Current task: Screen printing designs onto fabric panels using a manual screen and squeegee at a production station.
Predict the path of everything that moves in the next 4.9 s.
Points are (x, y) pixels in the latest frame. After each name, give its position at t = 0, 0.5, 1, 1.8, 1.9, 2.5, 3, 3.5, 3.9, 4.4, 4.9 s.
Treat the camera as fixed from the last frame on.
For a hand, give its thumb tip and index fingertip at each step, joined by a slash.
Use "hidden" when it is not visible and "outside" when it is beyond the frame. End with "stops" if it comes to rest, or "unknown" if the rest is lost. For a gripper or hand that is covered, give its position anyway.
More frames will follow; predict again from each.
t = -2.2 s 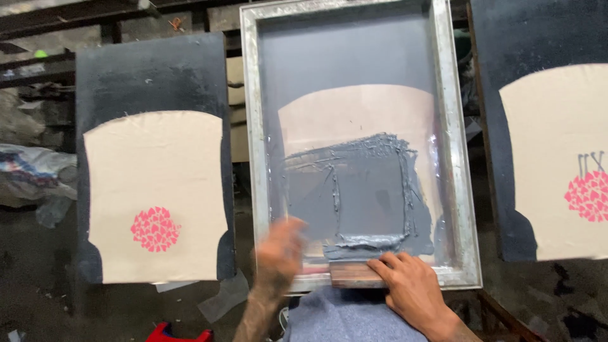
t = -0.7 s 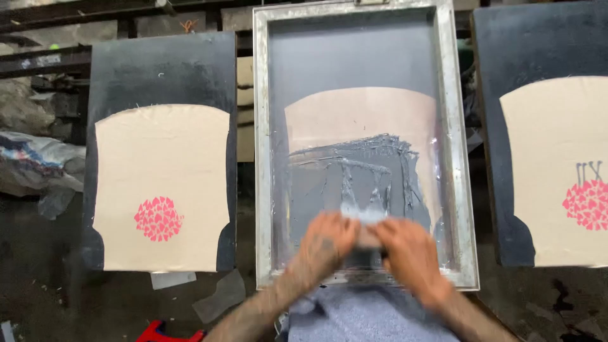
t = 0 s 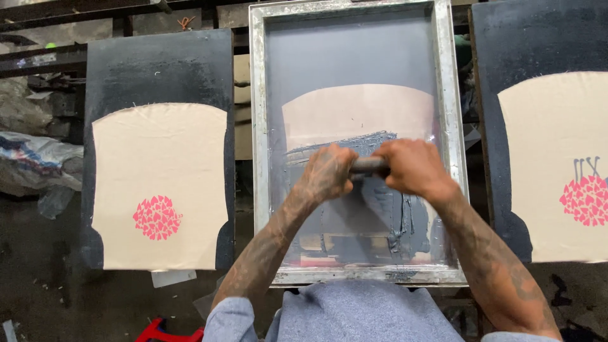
aluminum-framed printing screen: (356, 141) (356, 141) (356, 141) (356, 141) (356, 141) (354, 146) (374, 156) (341, 142) (342, 144) (334, 137) (337, 133)
wooden-handled squeegee: (366, 166) (364, 213) (367, 191) (374, 249) (375, 267) outside outside outside outside outside (325, 277)
left hand: (348, 182)/(349, 169) (352, 237)/(347, 225) (354, 224)/(350, 209) (349, 261)/(357, 244) (347, 267)/(361, 247) (260, 265)/(255, 255) (246, 276)/(258, 289) (238, 254)/(251, 258) (231, 235)/(246, 249) (223, 250)/(226, 242) (307, 274)/(317, 241)
right hand: (388, 175)/(374, 166) (386, 227)/(376, 218) (391, 212)/(383, 204) (394, 256)/(378, 240) (396, 269)/(376, 248) (473, 246)/(485, 214) (519, 279)/(518, 233) (488, 258)/(481, 214) (436, 227)/(449, 197) (398, 244)/(428, 207) (344, 265)/(333, 239)

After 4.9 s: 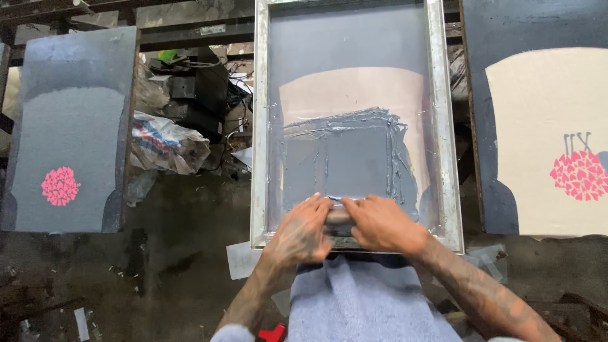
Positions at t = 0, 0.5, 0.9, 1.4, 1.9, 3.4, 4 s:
wooden-handled squeegee: (340, 217) (350, 211) (352, 206) (353, 207) (344, 124) (358, 123) (362, 202)
left hand: (320, 238)/(331, 206) (332, 225)/(340, 221) (279, 161)/(269, 138) (272, 138)/(254, 139) (295, 136)/(296, 110) (344, 136)/(343, 127) (342, 212)/(345, 196)
right hand: (358, 232)/(346, 208) (380, 235)/(363, 220) (383, 227)/(364, 218) (377, 227)/(358, 211) (362, 144)/(360, 137) (374, 130)/(375, 126) (377, 209)/(367, 196)

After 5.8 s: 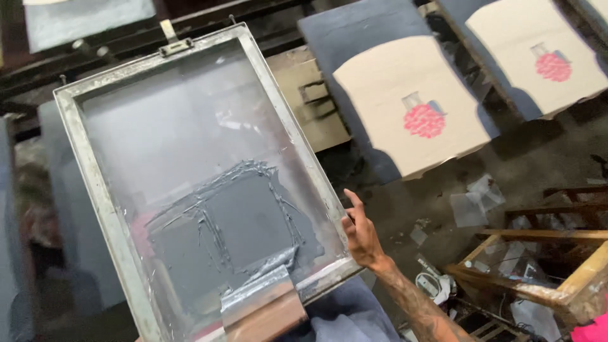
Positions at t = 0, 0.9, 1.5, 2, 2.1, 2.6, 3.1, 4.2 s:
aluminum-framed printing screen: (204, 185) (285, 161) stops
wooden-handled squeegee: (262, 307) (262, 307) (323, 257) (311, 247) (315, 247) (318, 248) (312, 206) (309, 211)
left hand: (187, 334)/(196, 324) (218, 269)/(230, 281) (213, 272)/(215, 266) (294, 267)/(288, 227) (295, 262)/(292, 233) (289, 246)/(290, 231) (279, 200)/(282, 192) (290, 220)/(285, 204)
right hand: (344, 219)/(347, 192) (378, 176)/(383, 160) (334, 285)/(310, 241) (324, 246)/(307, 236) (326, 250)/(303, 231) (319, 238)/(298, 224) (309, 199)/(299, 189) (318, 207)/(303, 194)

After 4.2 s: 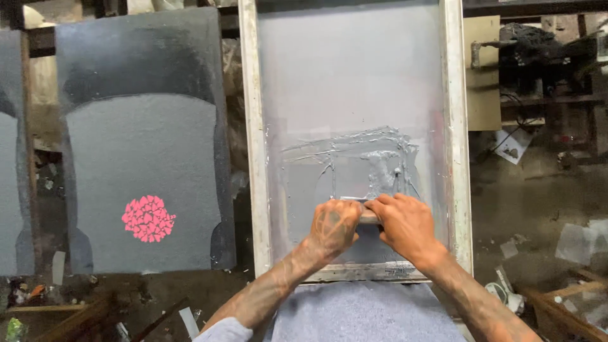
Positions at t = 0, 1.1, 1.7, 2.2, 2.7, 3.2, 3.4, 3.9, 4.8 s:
aluminum-framed printing screen: (355, 128) (355, 128) (355, 128) (355, 128) (355, 128) (355, 128) (352, 130) (358, 136) (333, 141)
wooden-handled squeegee: (365, 214) (370, 169) (376, 185) (365, 224) (358, 275) (357, 287) stops
left hand: (350, 235)/(351, 217) (358, 191)/(351, 170) (359, 200)/(357, 189) (354, 243)/(349, 225) (344, 280)/(351, 271) (259, 273)/(245, 250) (252, 257)/(261, 254) (243, 257)/(250, 271) (246, 242)/(255, 250)
right hand: (386, 233)/(375, 211) (389, 186)/(389, 176) (394, 198)/(395, 191) (384, 239)/(386, 231) (379, 293)/(362, 268) (470, 248)/(486, 219) (479, 259)/(493, 220) (493, 254)/(504, 216) (493, 246)/(502, 206)

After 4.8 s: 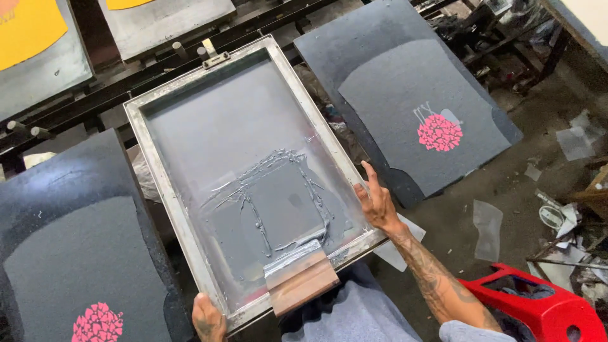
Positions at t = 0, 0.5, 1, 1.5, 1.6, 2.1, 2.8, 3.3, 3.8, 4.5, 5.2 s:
aluminum-framed printing screen: (255, 181) (250, 177) (262, 168) stops
wooden-handled squeegee: (300, 278) (299, 283) (283, 247) (304, 280) (304, 277) (266, 204) (263, 203) (255, 174) (255, 171) (251, 166) (298, 276)
left hand: (198, 294)/(215, 301) (212, 298)/(219, 295) (265, 266)/(264, 261) (291, 294)/(289, 278) (292, 288)/(288, 275) (249, 208)/(251, 207) (246, 201)/(248, 204) (245, 196)/(241, 185) (247, 194)/(239, 185) (247, 187)/(237, 174) (279, 296)/(283, 275)
right hand: (359, 187)/(363, 160) (330, 300)/(300, 269) (301, 252)/(290, 247) (335, 283)/(308, 268) (335, 282)/(308, 266) (280, 205)/(262, 197) (279, 203)/(263, 197) (269, 177)/(261, 174) (270, 178)/(267, 169) (268, 164)/(258, 166) (320, 278)/(293, 264)

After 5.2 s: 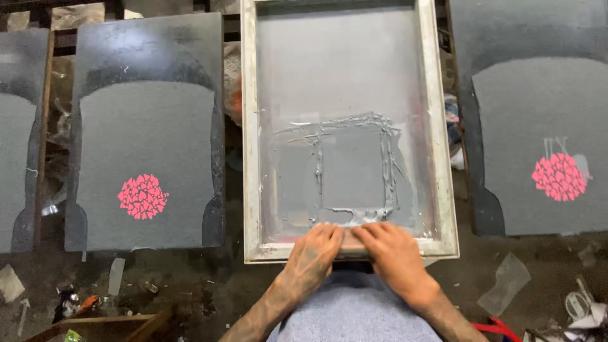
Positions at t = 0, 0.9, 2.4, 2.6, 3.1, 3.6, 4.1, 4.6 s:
aluminum-framed printing screen: (346, 119) (343, 120) (329, 124) (342, 123) stops
wooden-handled squeegee: (351, 241) (351, 260) (351, 260) (348, 265) (354, 242) (333, 168) (351, 234) (349, 163)
left hand: (326, 250)/(341, 234) (231, 232)/(242, 246) (232, 236)/(226, 227) (265, 256)/(276, 237) (325, 251)/(332, 245) (316, 159)/(315, 160) (330, 255)/(338, 226) (330, 185)/(326, 169)
right hand: (371, 254)/(353, 229) (481, 209)/(489, 179) (441, 230)/(486, 187) (375, 310)/(355, 254) (382, 256)/(366, 243) (349, 190)/(342, 164) (372, 251)/(356, 223) (363, 174)/(353, 160)

